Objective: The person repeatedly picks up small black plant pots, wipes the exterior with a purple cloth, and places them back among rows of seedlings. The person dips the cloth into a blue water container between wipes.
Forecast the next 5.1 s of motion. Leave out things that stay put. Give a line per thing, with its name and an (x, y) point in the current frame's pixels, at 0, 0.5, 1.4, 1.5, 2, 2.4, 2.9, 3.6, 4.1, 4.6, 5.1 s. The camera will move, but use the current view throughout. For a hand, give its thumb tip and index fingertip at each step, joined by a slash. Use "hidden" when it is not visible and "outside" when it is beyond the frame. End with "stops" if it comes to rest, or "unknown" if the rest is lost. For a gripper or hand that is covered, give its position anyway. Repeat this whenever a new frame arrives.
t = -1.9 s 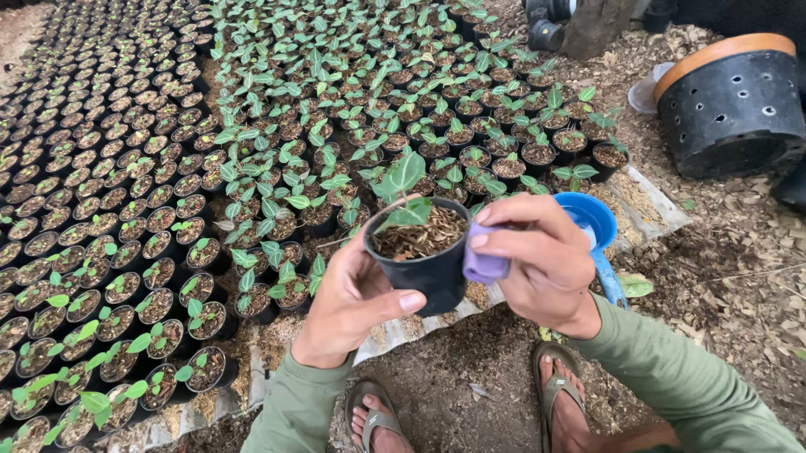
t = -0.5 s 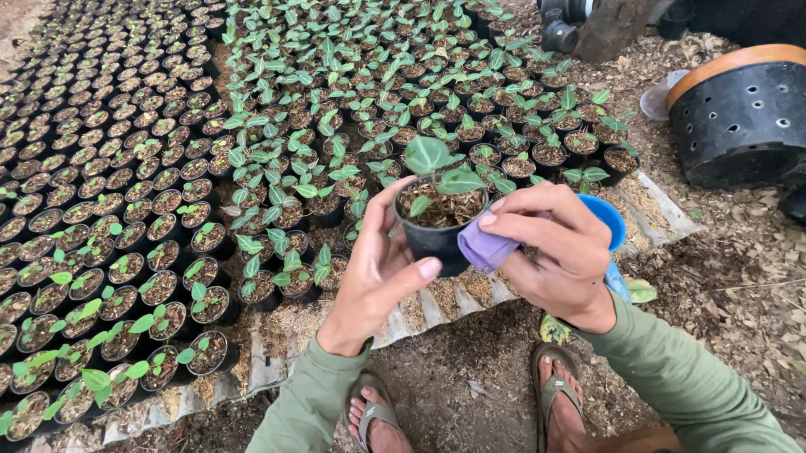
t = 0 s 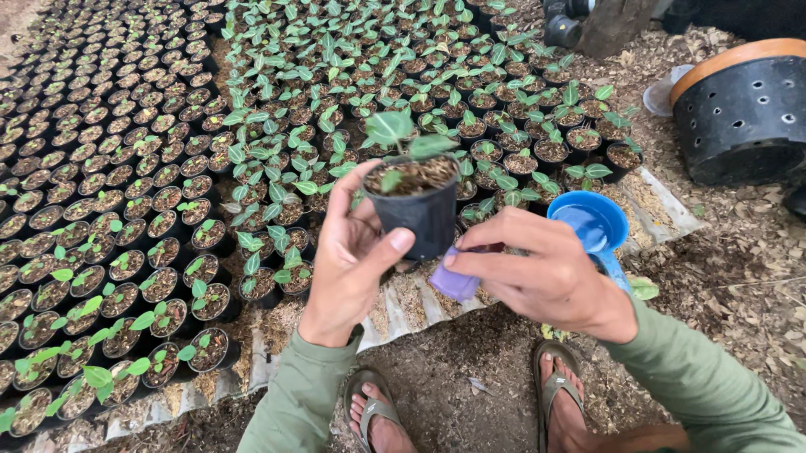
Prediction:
small black pot with seedling: (414, 208) (423, 220) (424, 216) (435, 220) (458, 225) (446, 215) stops
purple cloth: (456, 278) (478, 265) (524, 245) (533, 239) (516, 236) (481, 240) (472, 250) (474, 241) (475, 238) (495, 223) (488, 241)
left hand: (409, 233)/(377, 161) (407, 246)/(395, 166) (409, 242)/(394, 163) (424, 248)/(407, 164) (460, 266)/(427, 171) (460, 255)/(408, 174) (457, 254)/(406, 174) (454, 249)/(392, 177) (455, 249)/(391, 181) (448, 250)/(403, 167) (449, 254)/(408, 165)
right hand: (482, 267)/(456, 260) (497, 247)/(475, 245) (516, 232)/(515, 217) (529, 217)/(527, 200) (509, 218)/(518, 205) (493, 237)/(488, 223) (492, 245)/(476, 233) (480, 241)/(478, 223) (479, 240)/(481, 223) (498, 208)/(496, 199) (507, 216)/(485, 216)

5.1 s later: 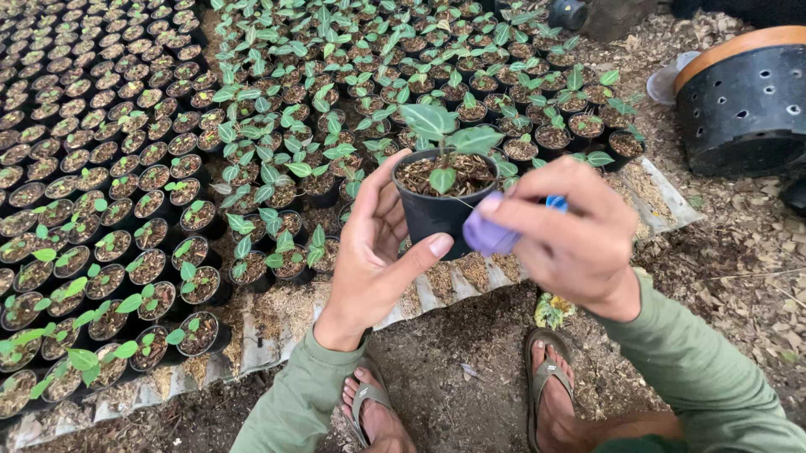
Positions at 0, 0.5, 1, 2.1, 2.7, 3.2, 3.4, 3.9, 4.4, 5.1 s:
small black pot with seedling: (443, 201) (443, 208) (442, 212) (411, 211) (448, 214) (450, 212) (454, 203) (445, 200) (433, 201) (424, 207)
purple cloth: (489, 229) (506, 217) (482, 245) (488, 264) (516, 226) (521, 221) (499, 237) (482, 228) (475, 241) (515, 243)
left hand: (447, 242)/(406, 148) (441, 250)/(407, 154) (461, 259)/(414, 157) (387, 237)/(391, 157) (407, 236)/(417, 163) (441, 251)/(425, 159) (461, 245)/(418, 158) (465, 240)/(395, 164) (440, 234)/(401, 160) (401, 234)/(397, 158)
right hand: (508, 204)/(487, 203) (505, 199)/(507, 188) (500, 228)/(490, 221) (500, 246)/(480, 242) (510, 205)/(515, 193) (515, 199)/(523, 187) (493, 221)/(506, 208) (480, 222)/(486, 201) (498, 231)/(479, 226) (509, 227)/(505, 217)

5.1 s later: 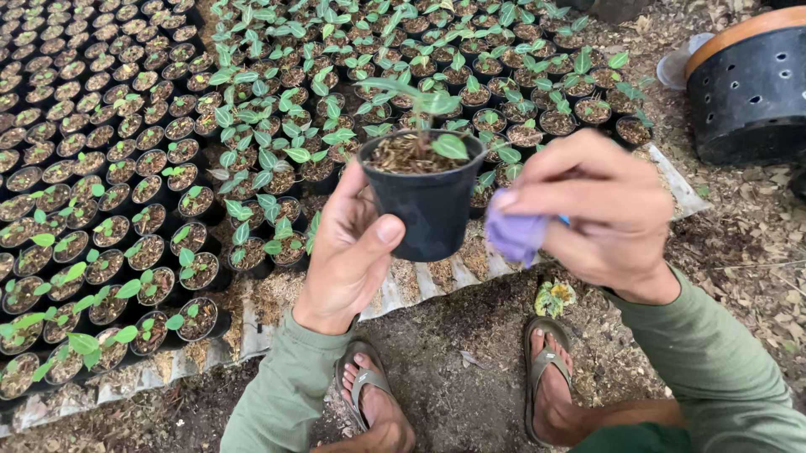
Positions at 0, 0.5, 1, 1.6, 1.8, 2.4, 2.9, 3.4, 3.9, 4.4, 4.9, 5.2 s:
small black pot with seedling: (423, 195) (415, 191) (407, 181) (447, 205) (445, 205) (439, 189) (427, 194) (442, 187) (455, 194) (447, 184) (428, 176) (420, 171)
purple cloth: (515, 233) (519, 225) (508, 237) (517, 224) (511, 225) (472, 222) (526, 180) (503, 208) (523, 203) (487, 211) (494, 184) (522, 175)
left hand: (399, 222)/(396, 144) (382, 215)/(391, 142) (385, 200)/(383, 142) (429, 236)/(424, 155) (430, 236)/(425, 157) (450, 229)/(399, 140) (416, 226)/(394, 145) (452, 229)/(409, 142) (448, 241)/(397, 159) (466, 231)/(395, 171) (451, 215)/(375, 165) (439, 213)/(365, 151)
right hand: (509, 216)/(506, 205) (516, 202)/(510, 193) (505, 217)/(508, 200) (511, 204)/(524, 192) (511, 211)/(520, 199) (477, 223)/(485, 203) (528, 154)/(537, 138) (499, 194)/(504, 175) (520, 179)/(527, 161) (493, 207)/(498, 182) (500, 179)/(503, 157) (519, 158)/(529, 139)

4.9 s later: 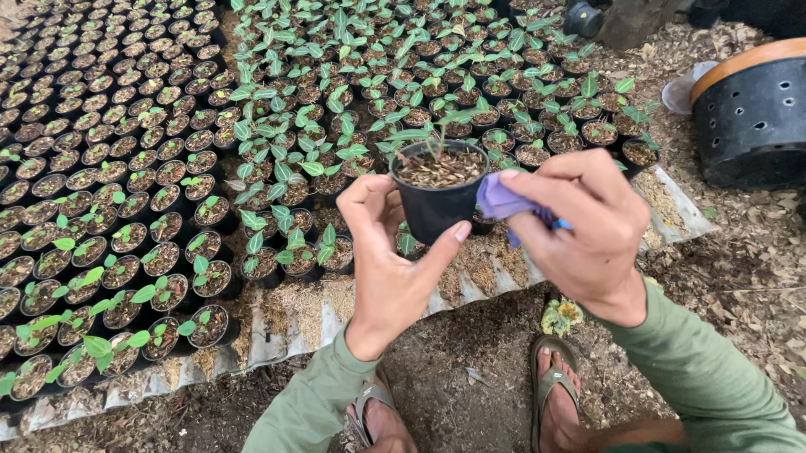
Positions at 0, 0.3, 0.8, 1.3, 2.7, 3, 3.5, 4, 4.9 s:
small black pot with seedling: (440, 191) (432, 186) (439, 188) (429, 184) (411, 194) (444, 194) (419, 186) (442, 175) (454, 171)
purple cloth: (504, 200) (531, 192) (517, 200) (527, 196) (539, 181) (550, 185) (558, 181) (583, 186) (576, 236)
left hand: (461, 229)/(389, 179) (450, 226)/(380, 165) (456, 230)/(388, 168) (449, 220)/(380, 154) (433, 223)/(387, 165) (455, 226)/(410, 169) (434, 219)/(396, 164) (448, 204)/(423, 145) (447, 188)/(449, 133)
right hand: (509, 195)/(513, 174) (528, 175)/(539, 158) (513, 186)/(520, 168) (522, 181)/(531, 163) (543, 177)/(535, 153) (551, 176)/(540, 154) (550, 168)/(540, 155) (587, 195)/(579, 181) (581, 242)/(569, 231)

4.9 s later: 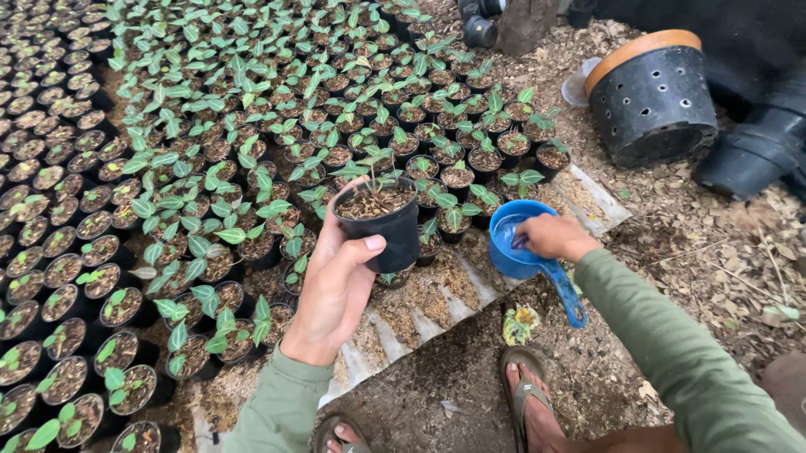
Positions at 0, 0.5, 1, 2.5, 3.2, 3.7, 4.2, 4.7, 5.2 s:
small black pot with seedling: (380, 223) (390, 219) (410, 226) (389, 237) (377, 231) (370, 231) (364, 225) (380, 226) (392, 229)
purple cloth: (519, 240) (509, 194) (418, 254) (446, 240) (421, 249) (421, 259) (418, 267) (460, 233) (452, 230)
left hand: (376, 244)/(367, 182) (376, 235)/(375, 179) (426, 262)/(378, 186) (362, 248)/(370, 204) (357, 245)/(372, 206) (336, 244)/(371, 205) (330, 241)/(364, 205) (370, 238)/(369, 198) (380, 260)/(362, 180)
right hand: (524, 245)/(511, 237) (510, 190)/(499, 169) (446, 252)/(427, 242) (446, 227)/(444, 216) (434, 236)/(419, 232) (440, 241)/(419, 241) (438, 248)/(415, 250) (457, 221)/(452, 207) (448, 217)/(443, 206)

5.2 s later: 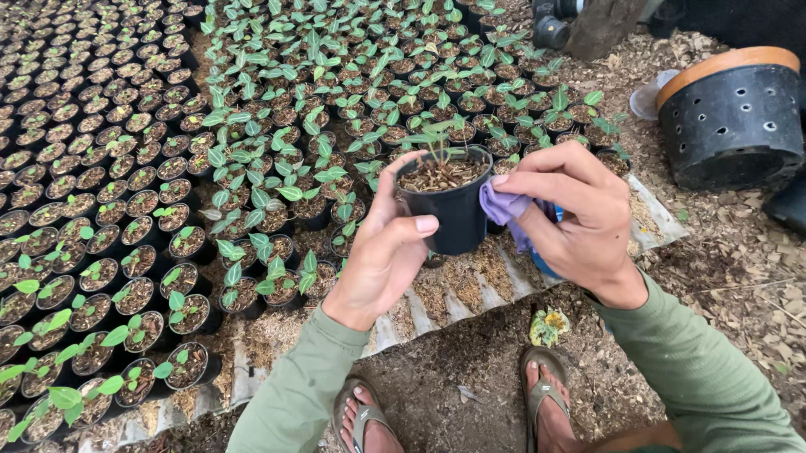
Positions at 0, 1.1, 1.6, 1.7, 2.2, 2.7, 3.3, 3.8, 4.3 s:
small black pot with seedling: (447, 199) (430, 183) (421, 181) (414, 181) (372, 209) (261, 232) (294, 225) (310, 231) (320, 241)
purple cloth: (505, 206) (456, 230) (451, 229) (452, 237) (500, 192) (439, 199) (448, 194) (476, 181) (469, 183)
left hand: (432, 224)/(425, 150) (433, 199)/(408, 160) (430, 200)/(400, 155) (423, 196)/(392, 153) (398, 231)/(358, 167) (286, 245)/(235, 193) (313, 237)/(223, 184) (323, 247)/(263, 190) (335, 261)/(290, 201)
right hand: (502, 195)/(501, 181) (476, 236)/(456, 225) (472, 234)/(450, 223) (479, 243)/(453, 234) (507, 188)/(496, 167) (440, 185)/(423, 170) (456, 187)/(438, 171) (484, 173)/(469, 159) (475, 178)/(462, 164)

